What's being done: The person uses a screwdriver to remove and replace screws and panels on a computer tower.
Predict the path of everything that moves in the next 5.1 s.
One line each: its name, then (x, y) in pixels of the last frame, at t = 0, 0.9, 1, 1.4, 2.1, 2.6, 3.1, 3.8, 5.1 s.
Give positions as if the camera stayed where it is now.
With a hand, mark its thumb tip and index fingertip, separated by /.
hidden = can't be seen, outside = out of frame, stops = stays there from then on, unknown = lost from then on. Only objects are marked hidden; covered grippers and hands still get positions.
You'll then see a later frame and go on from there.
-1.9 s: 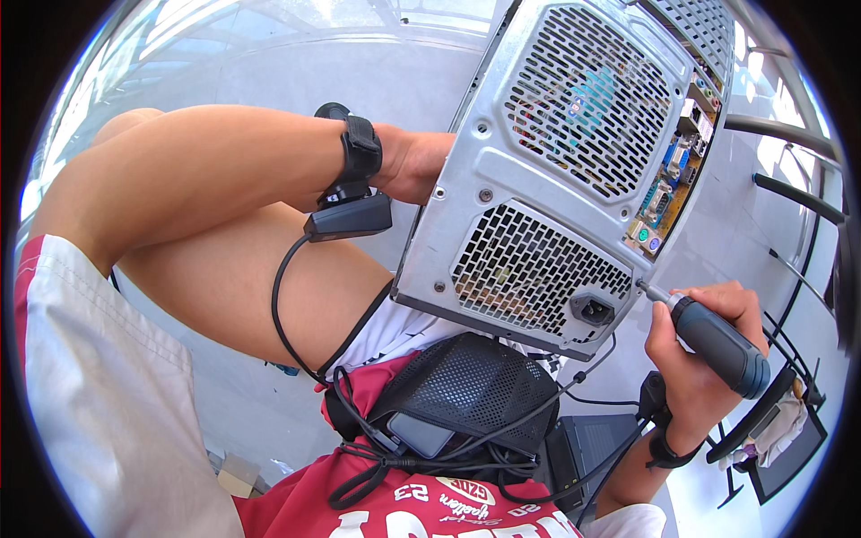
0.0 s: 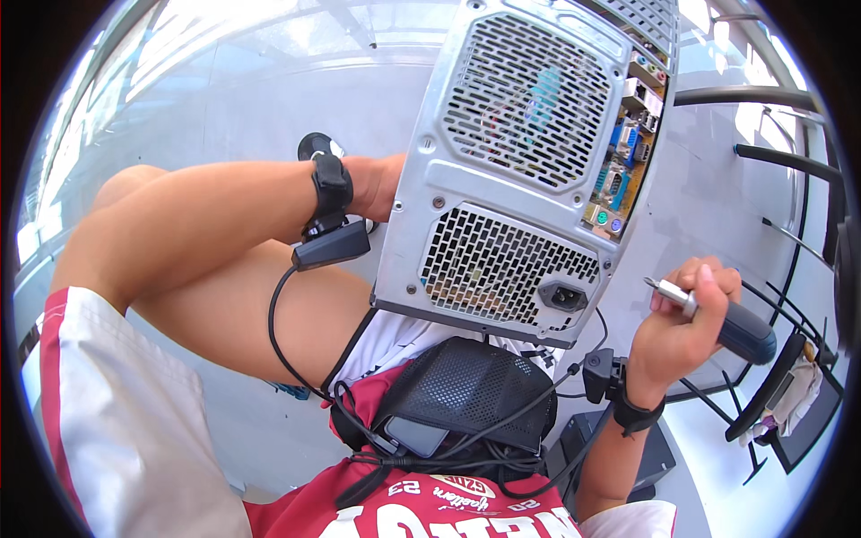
silver computer tower: (527, 161) (552, 141) (549, 135) (564, 121) (506, 102) (586, 111) (609, 103) (591, 99) (572, 106)
dark-handled screwdriver: (720, 320) (669, 215) (666, 209) (672, 210) (615, 219) (672, 198) (713, 150) (676, 190) hidden
left hand: (582, 28)/(587, 50) (585, 137)/(587, 162) (588, 152)/(589, 175) (570, 161)/(574, 185) (453, 188)/(459, 205) (119, 168)/(154, 128) (356, 368)/(361, 363) (226, 348)/(233, 341) (460, 102)/(469, 72)
right hand: (708, 272)/(692, 283) (638, 194)/(636, 189) (632, 193)/(628, 189) (645, 191)/(637, 195) (591, 216)/(604, 181) (656, 201)/(642, 193) (690, 169)/(687, 151) (666, 185)/(654, 171) (398, 386)/(396, 374)

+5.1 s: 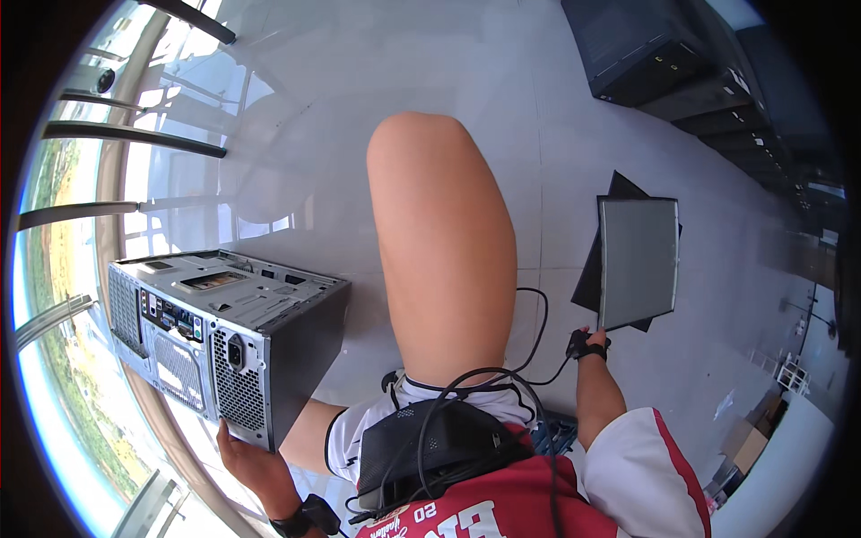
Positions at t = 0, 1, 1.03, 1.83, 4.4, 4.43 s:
silver computer tower: (222, 339) (202, 330) (202, 327) (209, 320) (188, 357) (188, 357)
black side panel with grey inner face: (638, 262) (666, 259) (666, 260) (707, 222) (75, 352) (76, 355)
left hand: (240, 423)/(233, 408) (209, 409)/(232, 389) (208, 412)/(230, 393) (212, 401)/(237, 388) (163, 502)/(145, 447) (164, 504)/(146, 452)
right hand: (601, 325)/(589, 326) (630, 323)/(638, 321) (631, 321)/(638, 320) (799, 244)/(791, 254) unknown

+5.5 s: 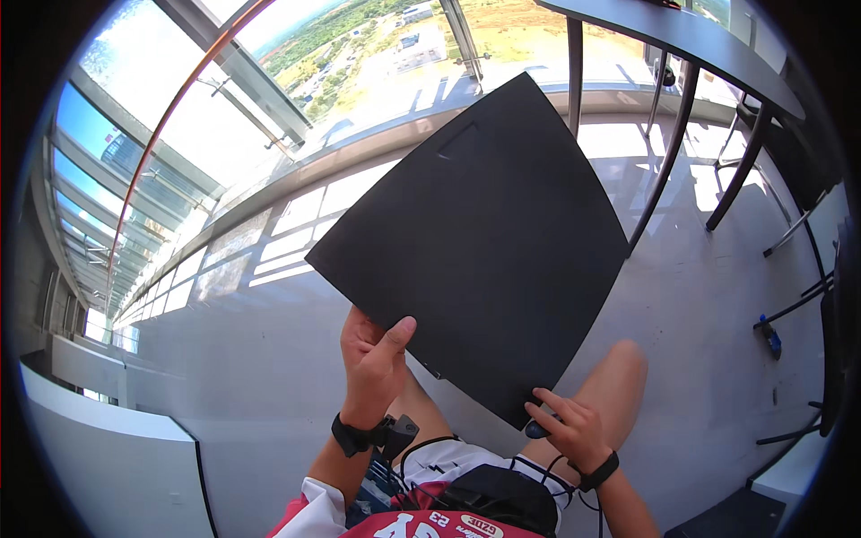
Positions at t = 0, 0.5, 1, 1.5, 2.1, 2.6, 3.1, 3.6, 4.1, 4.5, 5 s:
dark-handled screwdriver: (538, 429) (559, 347) (610, 311) (631, 288) (617, 288) (596, 294) (586, 292) (583, 292) (574, 298) (565, 305) (552, 296)
black side panel with grey inner face: (482, 249) (517, 294) (542, 319) (545, 324) (553, 325) (539, 325) (531, 321) (530, 319) (531, 314) (527, 312) (520, 300)
left hand: (408, 321)/(395, 288) (457, 372)/(455, 351) (465, 394)/(491, 372) (484, 410)/(507, 389) (423, 324)/(424, 295) stops
right hand: (546, 420)/(530, 408) (540, 331)/(555, 319) (621, 257)/(607, 283) (609, 277)/(606, 292) (595, 282)/(594, 294) (576, 283)/(574, 294) (569, 281)/(568, 292) (564, 284)/(565, 294) (555, 292)/(562, 295) (545, 299)/(553, 299) (527, 283)/(539, 286)

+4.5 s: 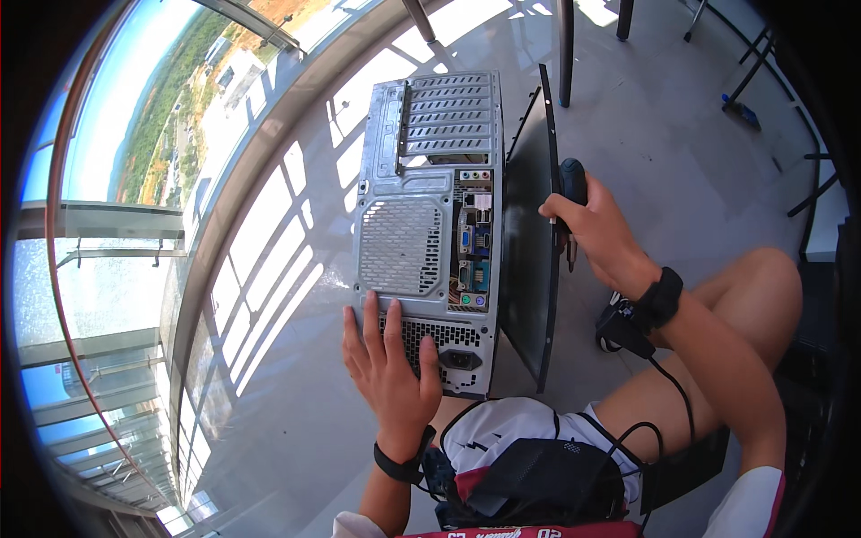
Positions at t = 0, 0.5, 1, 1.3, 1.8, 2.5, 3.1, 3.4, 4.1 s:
silver computer tower: (430, 235) (430, 235) (430, 235) (430, 235) (430, 235) (436, 264) (427, 254) (425, 254) (403, 237)
dark-handled screwdriver: (572, 195) (549, 195) (538, 195) (532, 196) (539, 201) (546, 260) (531, 261) (528, 260) (453, 161)
black side panel with grey inner face: (530, 235) (513, 227) (507, 234) (506, 238) (511, 268) (515, 311) (511, 310) (510, 311) (472, 296)
right hand: (543, 204)/(551, 198) (508, 200)/(520, 192) (492, 203)/(509, 189) (489, 209)/(512, 192) (501, 206)/(516, 206) (492, 207)/(516, 243) (493, 216)/(504, 237) (491, 213)/(502, 230) (432, 211)/(428, 203)

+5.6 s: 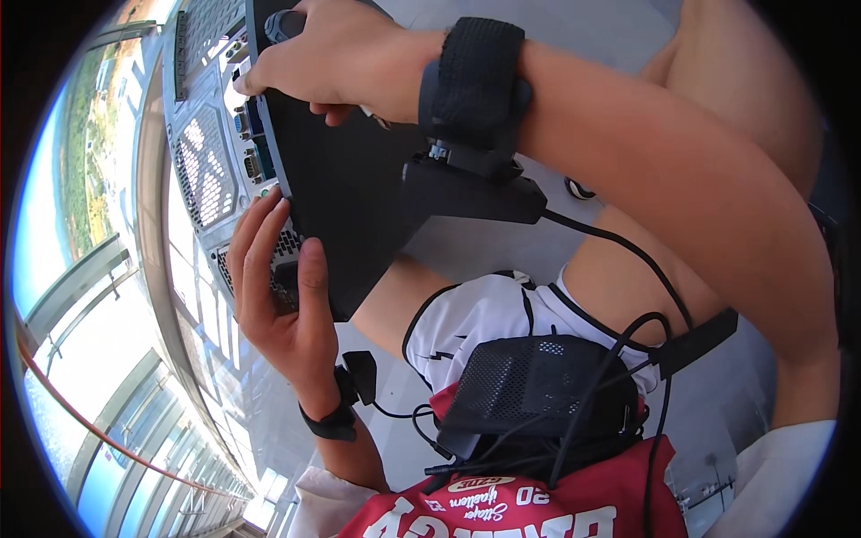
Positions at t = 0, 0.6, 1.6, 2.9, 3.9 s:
silver computer tower: (222, 155) (263, 145) (271, 122) (224, 96) (224, 103)
dark-handled screwdriver: (289, 30) (415, 48) outside hidden (644, 68)
black side panel with grey inner face: (343, 168) (378, 142) (363, 94) (355, 86) (340, 104)
left hand: (310, 239)/(284, 198) (374, 238)/(357, 190) (395, 242)/(371, 184) (296, 274)/(266, 220) (336, 258)/(316, 269)
right hand: (256, 85)/(293, 72) (297, 9)/(338, 23) (312, 20)/(358, 21) unknown

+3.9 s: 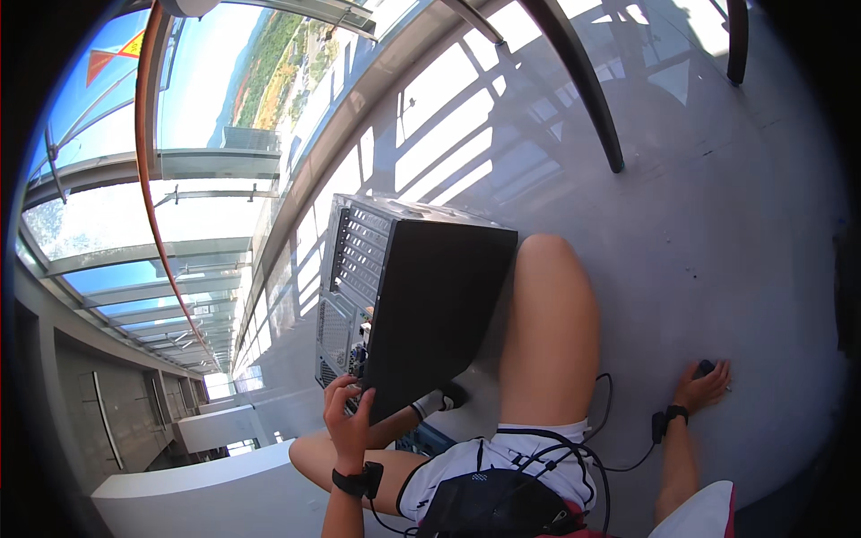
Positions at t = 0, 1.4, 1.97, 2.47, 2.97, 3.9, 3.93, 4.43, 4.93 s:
silver computer tower: (361, 282) (402, 281) (403, 302) (410, 314) (404, 324) (405, 300) (407, 300) (403, 316) (394, 317)
dark-handled screwdriver: (704, 370) (449, 239) hidden hidden hidden hidden hidden hidden hidden
black side panel with grey inner face: (433, 307) (430, 330) (415, 337) (427, 347) (420, 354) (414, 325) (415, 326) (402, 338) (394, 337)
left hand: (371, 395)/(359, 395) (388, 423)/(361, 383) (390, 427)/(366, 382) (397, 426)/(379, 417) (393, 424)/(377, 419) (380, 409)/(366, 420) (380, 410)/(366, 421) (374, 411)/(362, 410) (375, 412)/(362, 409)
right hand: (701, 361)/(723, 358) (416, 262)/(435, 217) (466, 209)/(499, 192) (497, 212)/(495, 164) (502, 175)/(465, 162) (473, 236)/(462, 164) (476, 239)/(458, 169) (478, 216)/(462, 166) (452, 200)/(442, 171)

